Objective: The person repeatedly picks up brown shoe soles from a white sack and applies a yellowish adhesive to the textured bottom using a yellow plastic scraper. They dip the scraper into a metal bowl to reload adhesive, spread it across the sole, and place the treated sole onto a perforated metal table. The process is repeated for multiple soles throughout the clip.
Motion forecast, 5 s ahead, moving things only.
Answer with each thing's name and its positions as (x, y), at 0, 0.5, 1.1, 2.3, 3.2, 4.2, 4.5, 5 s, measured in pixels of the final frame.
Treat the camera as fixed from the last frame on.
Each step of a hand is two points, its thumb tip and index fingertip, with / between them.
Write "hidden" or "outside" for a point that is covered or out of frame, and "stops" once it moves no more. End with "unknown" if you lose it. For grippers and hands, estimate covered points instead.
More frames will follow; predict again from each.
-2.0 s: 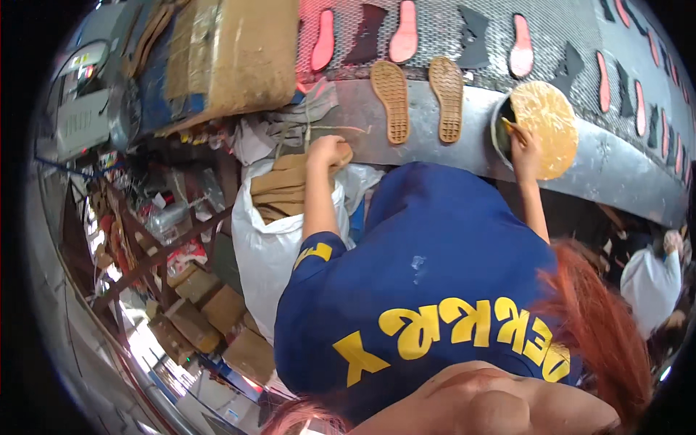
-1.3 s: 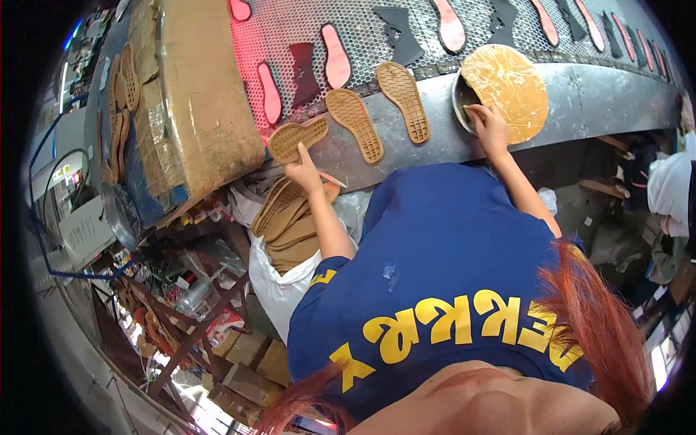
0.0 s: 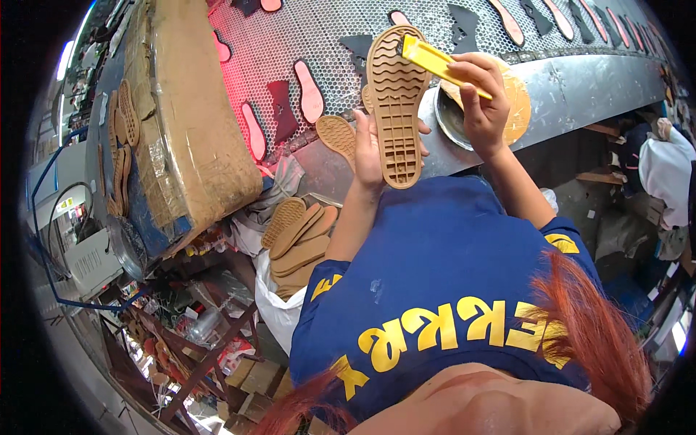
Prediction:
yellow plastic scraper: (437, 62) (430, 57) (406, 105) (427, 143) (463, 95) (464, 118) (483, 89) (452, 82)
brown shoe sole: (398, 107) (406, 106) (389, 100) (384, 97) (429, 120) (364, 121) (366, 122) (376, 134)
left hand: (347, 112)/(411, 104) (355, 115)/(417, 104) (331, 109)/(390, 93) (320, 101)/(387, 76) (369, 90)/(433, 86) (394, 136)/(331, 92) (399, 140)/(372, 94) (415, 158)/(367, 102)
right hand: (461, 82)/(453, 66) (442, 82)/(442, 65) (433, 122)/(426, 108) (465, 121)/(449, 128) (509, 72)/(494, 76) (476, 116)/(469, 110) (516, 94)/(500, 88) (476, 97)/(467, 88)

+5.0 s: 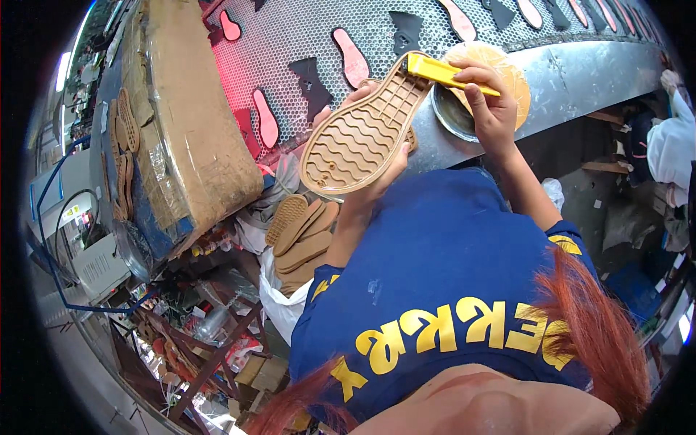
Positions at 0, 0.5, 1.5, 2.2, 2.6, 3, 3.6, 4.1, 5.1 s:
yellow plastic scraper: (440, 72) (411, 101) (351, 173) (341, 74) (349, 155) (352, 182) (438, 89) (455, 106) (462, 100)
brown shoe sole: (364, 128) (358, 129) (359, 126) (325, 140) (321, 143) (323, 152) (307, 169) stops
brown shoe sole: (298, 226) (298, 226) (298, 226) (298, 226) (298, 226) (298, 226) (298, 226) (297, 230) (338, 122)
left hand: (406, 151)/(353, 97) (409, 142)/(352, 95) (419, 152)/(406, 99) (290, 122)/(343, 82) (296, 109)/(340, 78) (300, 111)/(345, 81) (288, 165)/(302, 145) (324, 218)/(309, 207) (349, 161)/(352, 138)
right hand: (465, 85)/(457, 76) (427, 123)/(427, 105) (381, 221)/(375, 187) (387, 97)/(372, 80) (384, 135)/(359, 135) (389, 169)/(367, 170) (456, 89)/(448, 79) (466, 106)/(461, 99) (483, 98)/(473, 91)

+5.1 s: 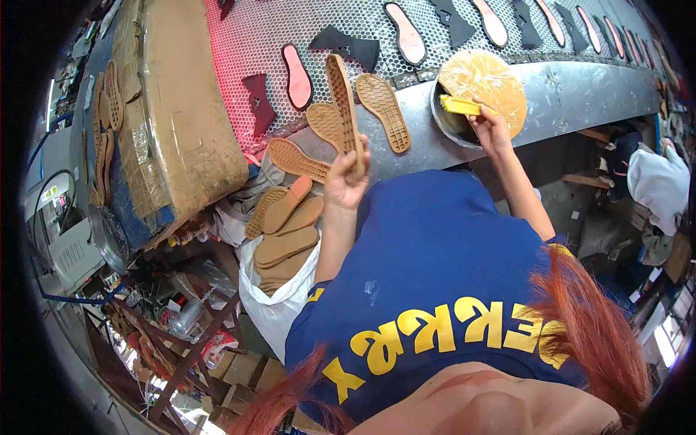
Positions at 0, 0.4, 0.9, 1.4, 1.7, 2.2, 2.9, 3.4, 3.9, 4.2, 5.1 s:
yellow plastic scraper: (461, 105) (468, 67) (424, 53) (409, 67) (394, 101) (389, 143) (402, 151) (415, 141) (455, 112) (449, 118) (402, 88)
brown shoe sole: (344, 114) (385, 97) (405, 100) (395, 105) (377, 98) (353, 99) (380, 106) (403, 119) (311, 100) (306, 137) (347, 162)
left hand: (346, 156)/(351, 131) (392, 137)/(389, 112) (391, 138)/(399, 108) (370, 143)/(394, 110) (329, 126)/(378, 102) (299, 124)/(361, 91) (304, 119)/(379, 97) (321, 113)/(399, 106) (322, 123)/(316, 91) (336, 133)/(287, 100) (382, 139)/(338, 101)
right hand: (482, 105)/(473, 98) (495, 79)/(487, 72) (429, 92)/(437, 73) (424, 97)/(432, 82) (414, 127)/(421, 111) (407, 165)/(412, 145) (431, 152)/(431, 145) (434, 131)/(440, 127) (458, 115)/(457, 111) (457, 124)/(454, 120) (422, 116)/(426, 99)

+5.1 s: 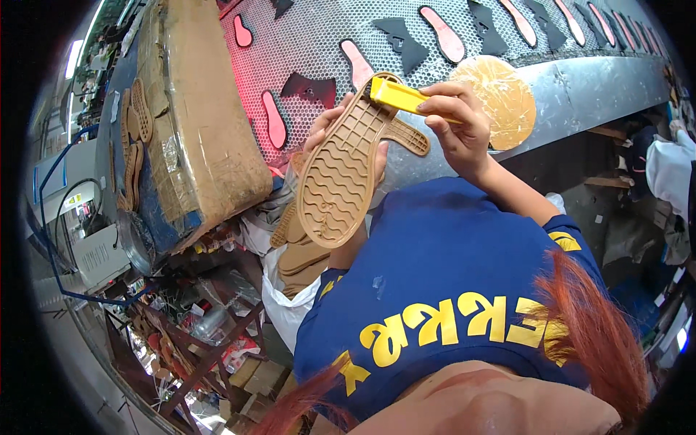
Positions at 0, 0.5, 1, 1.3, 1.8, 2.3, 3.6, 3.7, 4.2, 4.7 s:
yellow plastic scraper: (400, 97) (346, 146) (342, 163) (343, 156) (350, 141) (354, 164) (364, 118) (379, 67) (466, 57) (459, 68)
brown shoe sole: (346, 161) (354, 139) (373, 131) (376, 128) (360, 130) (351, 132) (354, 123) (361, 129) (419, 115) (436, 122)
left hand: (388, 146)/(344, 113) (331, 118)/(343, 94) (356, 137)/(365, 102) (359, 135)/(367, 100) (408, 156)/(379, 110) (396, 166)/(380, 111) (320, 98)/(365, 80) (326, 107)/(367, 87) (420, 108)/(417, 105) (445, 138)/(438, 136)
right hand: (420, 121)/(423, 106) (370, 192)/(369, 153) (368, 213)/(365, 182) (373, 205)/(370, 171) (382, 171)/(384, 145) (386, 192)/(386, 167) (380, 110)/(360, 101) (388, 68)/(375, 57) (476, 53)/(472, 46) (471, 64)/(467, 57)

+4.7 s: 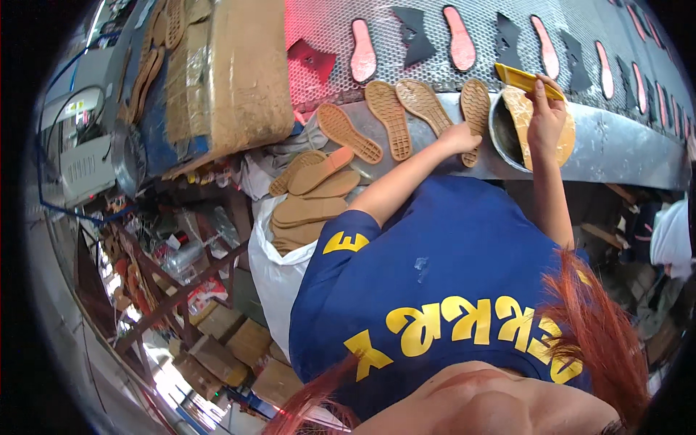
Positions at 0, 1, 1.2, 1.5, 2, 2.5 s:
yellow plastic scraper: (526, 82) hidden hidden hidden (541, 74) (549, 69)
left hand: (479, 138)/(472, 134) (351, 157)/(341, 150) (341, 147)/(340, 146) (339, 144)/(327, 148) (344, 149)/(336, 149) (296, 136)/(95, 112)
right hand: (539, 83)/(537, 74) (565, 92)/(564, 85) (563, 82)/(561, 74) (566, 84)/(562, 77) (560, 78)/(556, 71) (565, 69)/(560, 62)

